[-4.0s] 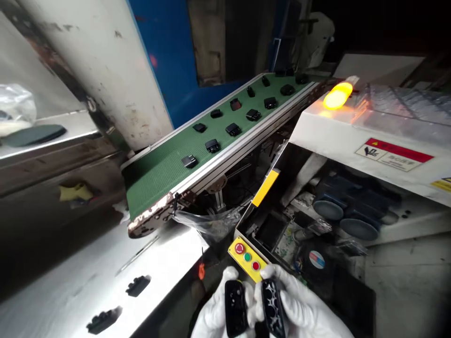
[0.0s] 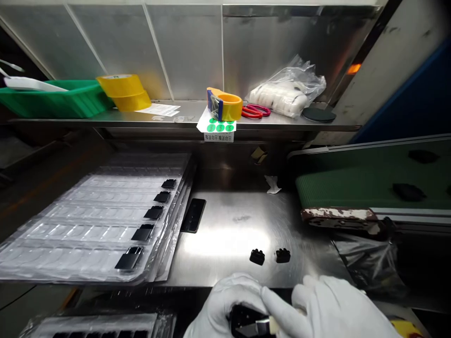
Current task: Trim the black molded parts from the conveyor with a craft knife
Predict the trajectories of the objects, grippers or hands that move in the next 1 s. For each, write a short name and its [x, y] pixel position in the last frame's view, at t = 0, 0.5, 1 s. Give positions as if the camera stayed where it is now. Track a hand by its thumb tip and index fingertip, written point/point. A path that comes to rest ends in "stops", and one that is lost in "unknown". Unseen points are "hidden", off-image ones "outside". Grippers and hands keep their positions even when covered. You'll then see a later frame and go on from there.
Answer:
black molded plastic part: [247, 321] [243, 335] [243, 332]
left hand: outside/[267, 316] outside outside/[264, 329]

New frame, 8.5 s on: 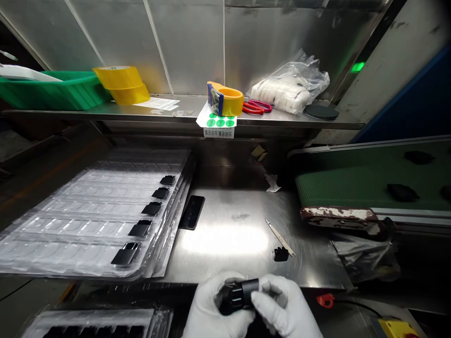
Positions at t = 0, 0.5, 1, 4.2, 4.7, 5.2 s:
black molded plastic part: hidden hidden hidden [409, 141] [325, 181] [241, 242]
black molded plastic part: hidden hidden hidden [367, 175] [329, 200] [267, 241]

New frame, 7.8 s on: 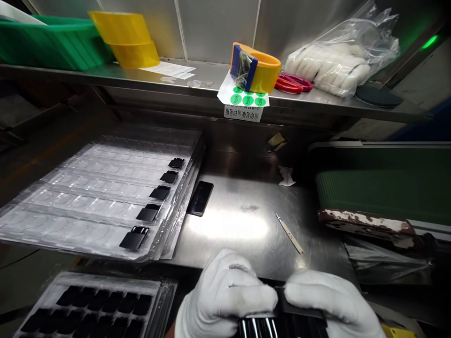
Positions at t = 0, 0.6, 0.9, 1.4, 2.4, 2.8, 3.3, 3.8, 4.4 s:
craft knife: [290, 234] [290, 234] [290, 234] [290, 234] [290, 234] [290, 234] [290, 234] [290, 234] [284, 225]
black molded plastic part: [258, 324] [251, 304] [248, 288] [249, 284] [249, 262] [251, 284] [252, 302] [237, 268] [230, 270]
black molded plastic part: [303, 319] [298, 306] [289, 293] [287, 288] [287, 251] [290, 292] [290, 306] [272, 251] [266, 241]
left hand: [270, 315]/[278, 306] [254, 300]/[260, 291] [262, 303]/[259, 289] [257, 303]/[253, 285] [258, 287]/[259, 255] [261, 290]/[260, 280] [257, 298]/[254, 267] [254, 285]/[251, 262] [233, 258]/[241, 246]
right hand: [305, 336]/[289, 300] [297, 311]/[286, 285] [291, 302]/[281, 269] [281, 298]/[273, 271] [288, 259]/[280, 246] [282, 301]/[282, 284] [287, 305]/[288, 273] [264, 255]/[267, 247] [285, 227]/[288, 223]

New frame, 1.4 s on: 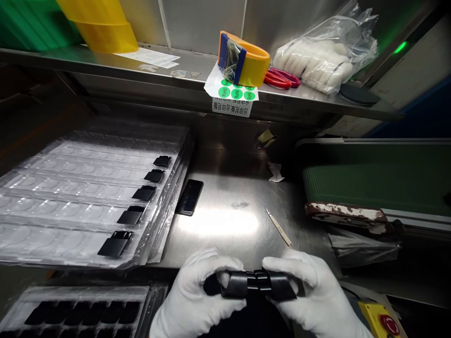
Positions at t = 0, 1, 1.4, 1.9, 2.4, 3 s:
black molded plastic part: [240, 284] [240, 261] [243, 284] [243, 303] [228, 269] [221, 271]
black molded plastic part: [278, 285] [277, 247] [281, 288] [281, 304] [263, 248] [257, 239]
left hand: [248, 304]/[244, 286] [250, 285]/[250, 253] [253, 288]/[251, 279] [248, 298]/[245, 268] [245, 285]/[242, 261] [224, 259]/[232, 245]
right hand: [272, 295]/[264, 270] [278, 255]/[270, 242] [273, 297]/[273, 281] [278, 302]/[279, 271] [255, 252]/[257, 244] [274, 222]/[277, 219]

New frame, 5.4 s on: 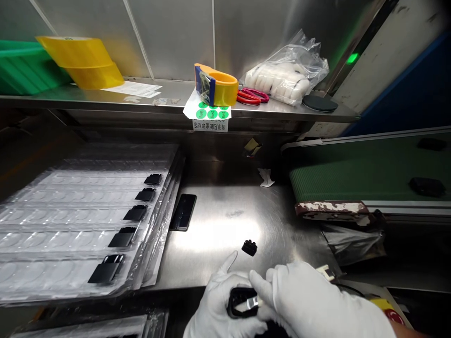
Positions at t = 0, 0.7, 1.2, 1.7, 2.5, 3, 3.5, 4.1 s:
craft knife: [262, 300] [278, 283] [268, 233] [280, 227] stops
black molded plastic part: [242, 302] [228, 269] [218, 273] [227, 254] [235, 247] stops
left hand: [268, 330]/[261, 305] [233, 268]/[234, 279] [220, 262]/[224, 268] [224, 254]/[230, 271] [230, 246]/[225, 225] [191, 219]/[183, 210] [191, 221]/[179, 214] [195, 228]/[177, 221]
right hand: [272, 303]/[261, 290] [274, 285]/[265, 278] [266, 239]/[265, 229] [249, 257]/[249, 240] [264, 258]/[263, 237] unknown

